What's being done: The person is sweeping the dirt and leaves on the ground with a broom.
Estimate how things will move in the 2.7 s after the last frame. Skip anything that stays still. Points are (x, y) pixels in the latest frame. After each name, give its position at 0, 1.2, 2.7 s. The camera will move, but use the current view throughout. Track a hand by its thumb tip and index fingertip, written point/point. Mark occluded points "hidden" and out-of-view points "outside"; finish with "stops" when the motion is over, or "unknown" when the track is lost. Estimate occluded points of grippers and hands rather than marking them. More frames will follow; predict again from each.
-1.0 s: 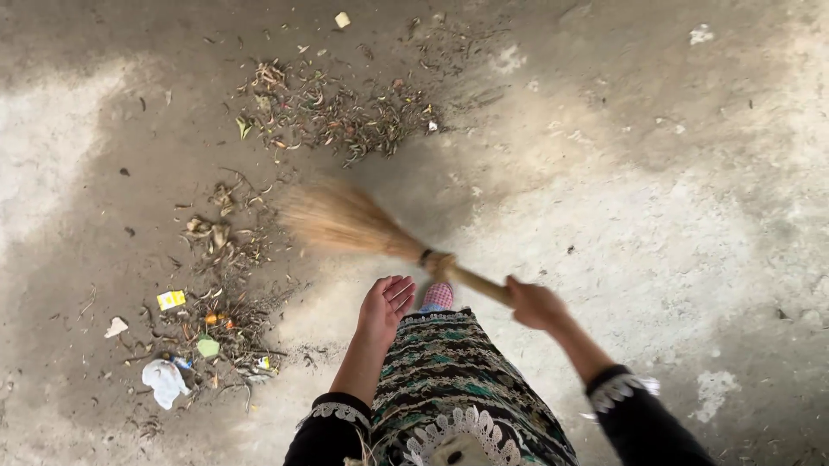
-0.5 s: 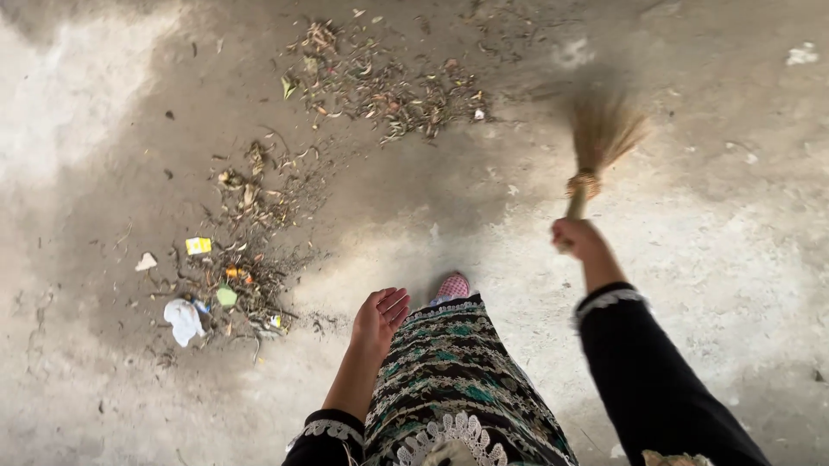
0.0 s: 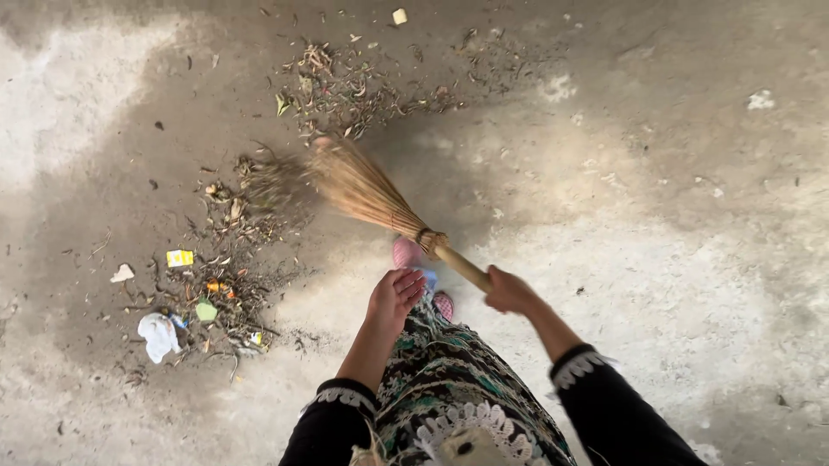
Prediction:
straw hand broom: (402, 220) (408, 93) outside
left hand: (398, 272)/(408, 272) (418, 105)/(429, 109) (439, 38)/(450, 43)
right hand: (487, 302)/(487, 287) (498, 169)/(494, 155) outside

